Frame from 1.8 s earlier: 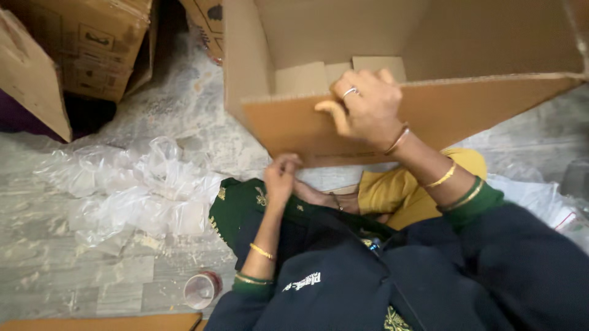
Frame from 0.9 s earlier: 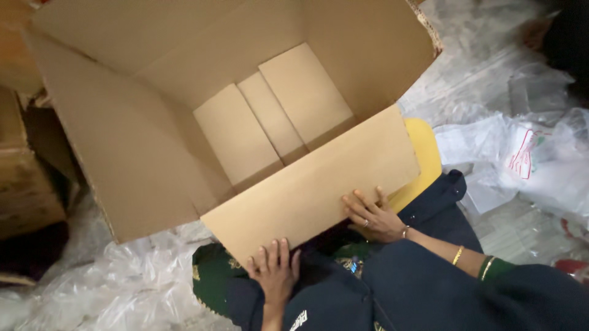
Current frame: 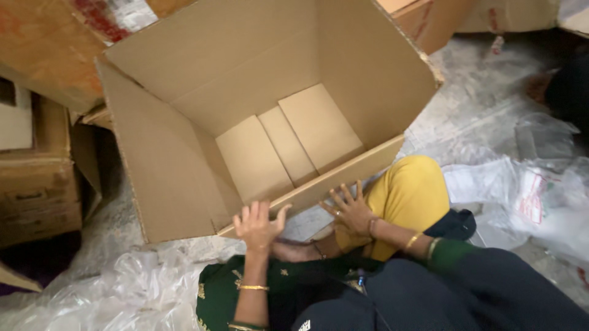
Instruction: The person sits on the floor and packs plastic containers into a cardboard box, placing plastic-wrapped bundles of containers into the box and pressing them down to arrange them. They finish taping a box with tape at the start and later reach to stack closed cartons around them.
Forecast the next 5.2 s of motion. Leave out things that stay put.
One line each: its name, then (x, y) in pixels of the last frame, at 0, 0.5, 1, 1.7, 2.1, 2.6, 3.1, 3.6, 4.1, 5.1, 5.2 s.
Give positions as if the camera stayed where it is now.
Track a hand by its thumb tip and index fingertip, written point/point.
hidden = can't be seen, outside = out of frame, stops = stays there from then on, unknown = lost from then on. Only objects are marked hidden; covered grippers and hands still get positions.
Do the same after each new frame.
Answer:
large open cardboard box: (271, 133) (262, 147) (260, 148) (263, 154) (260, 144) (260, 144) (260, 144) (260, 144) (259, 150) (274, 149) (274, 149)
plastic-wrapped container bundle: (479, 184) (479, 184) (481, 189) (480, 176) (404, 203) (333, 151) (350, 164) stops
plastic-wrapped container bundle: (497, 230) (497, 230) hidden hidden hidden (484, 230) (499, 193) (374, 145) (323, 143) hidden hidden
left hand: (286, 205)/(267, 207) (279, 224)/(264, 232) (281, 222)/(265, 230) (273, 228)/(265, 226) (393, 242)/(385, 187) (330, 150)/(322, 137) (349, 126)/(342, 114) (378, 177)/(352, 130) (329, 139)/(317, 137) (311, 147)/(312, 134) (309, 147)/(309, 134)
right hand: (336, 227)/(321, 203) (470, 184)/(497, 162) (449, 202)/(471, 182) (456, 180)/(493, 166) (402, 227)/(408, 221) (460, 251)/(475, 214) (476, 209)/(519, 179) (383, 203)/(422, 181) (344, 216)/(344, 188) (461, 190)/(505, 176) (459, 191)/(505, 178)

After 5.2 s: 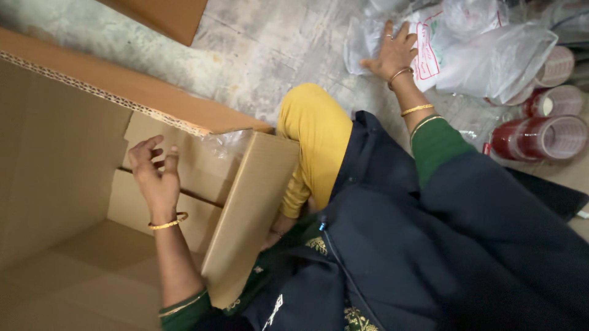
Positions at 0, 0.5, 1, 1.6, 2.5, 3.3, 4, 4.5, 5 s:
large open cardboard box: (138, 193) (138, 193) (138, 193) (138, 193) (138, 193) (121, 191) (119, 180) stops
plastic-wrapped container bundle: (368, 46) (276, 73) (276, 73) (276, 73) (276, 73) (276, 73) (276, 73) (260, 63) (328, 107)
plastic-wrapped container bundle: hidden hidden outside (114, 150) hidden (191, 116) stops
plastic-wrapped container bundle: hidden hidden hidden outside (301, 52) (151, 95) stops
left hand: (174, 149)/(161, 136) (174, 150)/(162, 139) (140, 156)/(132, 149) (110, 162)/(81, 154) (239, 178)/(200, 152) (132, 83)/(107, 98) (213, 127)/(201, 104) (191, 156)/(176, 137) (265, 202)/(229, 169)
right hand: (357, 63)/(392, 18) (333, 76)/(346, 43) outside outside (315, 102)/(334, 69) (249, 204)/(247, 186) (283, 126)/(278, 112) (270, 113)/(247, 71) (339, 124)/(323, 82)

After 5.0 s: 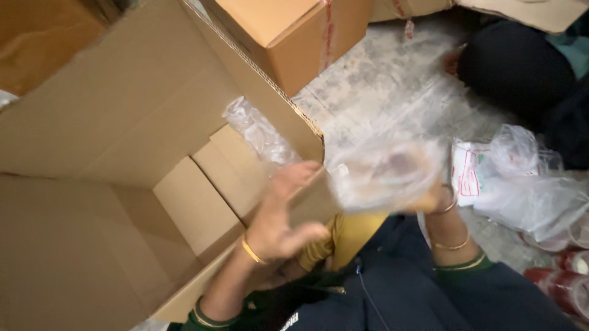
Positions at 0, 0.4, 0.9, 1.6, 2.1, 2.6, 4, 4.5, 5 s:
large open cardboard box: (175, 170) (173, 173) (183, 166) (206, 198) stops
plastic-wrapped container bundle: (385, 173) (238, 162) (275, 184) (270, 190) hidden hidden hidden hidden hidden
plastic-wrapped container bundle: (534, 204) (534, 204) (534, 204) (514, 222) (439, 190) (245, 172) (244, 172) (254, 170) (254, 170)
plastic-wrapped container bundle: (514, 150) (514, 150) (514, 150) (514, 150) (514, 150) hidden hidden hidden (478, 156)
left hand: (315, 218)/(302, 177) (227, 157)/(217, 147) (280, 198)/(271, 184) (256, 177)/(249, 158) (292, 187)/(280, 153) (238, 191)/(216, 160) (268, 201)/(256, 177) (246, 199)/(241, 175) (245, 199)/(241, 177)
right hand: (388, 190)/(388, 152) (289, 207)/(285, 182) (294, 217)/(291, 201) (468, 202)/(505, 183) (432, 210)/(441, 162) (287, 212)/(290, 179) (304, 218)/(306, 199) (483, 167)/(509, 172) (477, 150)/(467, 147)

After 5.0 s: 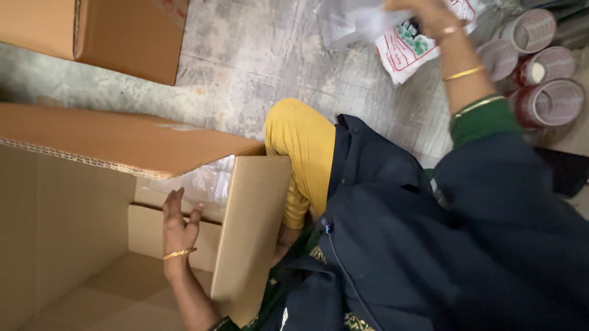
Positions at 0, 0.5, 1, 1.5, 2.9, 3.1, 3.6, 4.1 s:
plastic-wrapped container bundle: (354, 23) (315, 43) (214, 200) (141, 163) (128, 161) stops
plastic-wrapped container bundle: (391, 11) (331, 18) (336, 188) (225, 175) (231, 166) (204, 207) hidden hidden
plastic-wrapped container bundle: hidden hidden hidden hidden hidden hidden outside (241, 326)
left hand: (199, 206)/(181, 188) (186, 203)/(168, 190) (253, 232)/(191, 196) (110, 160)/(91, 178) (223, 184)/(218, 180) (168, 205)/(149, 201) outside (256, 317)/outside
right hand: (386, 4)/(377, 6) (321, 63)/(327, 24) (347, 199)/(303, 169) (249, 179)/(213, 151) (210, 166)/(200, 146) (205, 151)/(197, 135) (201, 125)/(197, 110) (202, 131)/(197, 114)

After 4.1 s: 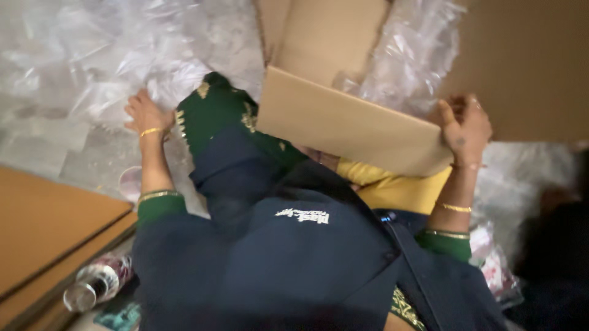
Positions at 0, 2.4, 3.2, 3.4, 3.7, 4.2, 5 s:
plastic-wrapped container bundle: (166, 87) (363, 83) (355, 74) stops
plastic-wrapped container bundle: hidden (170, 32) (323, 14) (357, 15) (346, 29) stops
plastic-wrapped container bundle: hidden hidden (176, 32) (176, 32) (175, 54) (171, 38) (177, 27)
left hand: (177, 108)/(141, 90) (212, 37)/(187, 8) (229, 76)/(157, 48) (184, 61)/(146, 41) (205, 81)/(169, 55) (213, 81)/(171, 29) (213, 72)/(129, 25)
right hand: (441, 104)/(452, 101) (352, 88)/(348, 55) (336, 73)/(338, 11) (353, 36)/(368, 16) (340, 66)/(349, 42) (352, 97)/(357, 59) (315, 83)/(324, 36)

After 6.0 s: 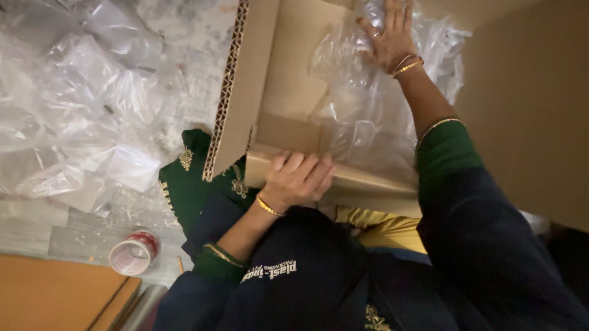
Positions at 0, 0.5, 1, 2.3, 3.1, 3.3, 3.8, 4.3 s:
large open cardboard box: (387, 101) (398, 104) (405, 96) stops
plastic-wrapped container bundle: (124, 115) (124, 115) (117, 117) (105, 135) (348, 82) (326, 92) (325, 97) (314, 97)
plastic-wrapped container bundle: hidden hidden hidden (119, 108) (119, 108) (119, 108) (131, 112) (83, 137)
left hand: (328, 166)/(326, 156) (313, 182)/(317, 175) (163, 112)/(122, 92) (130, 164)/(79, 158) (114, 107)/(103, 100) (163, 88)/(131, 66) (191, 114)/(150, 83) (155, 121)/(77, 95)
right hand: (357, 49)/(358, 14) (345, 85)/(358, 39) (351, 144)/(336, 116) (336, 150)/(338, 124) (325, 83)/(351, 19) (314, 125)/(294, 85) (314, 122)/(304, 103) (316, 133)/(296, 122)

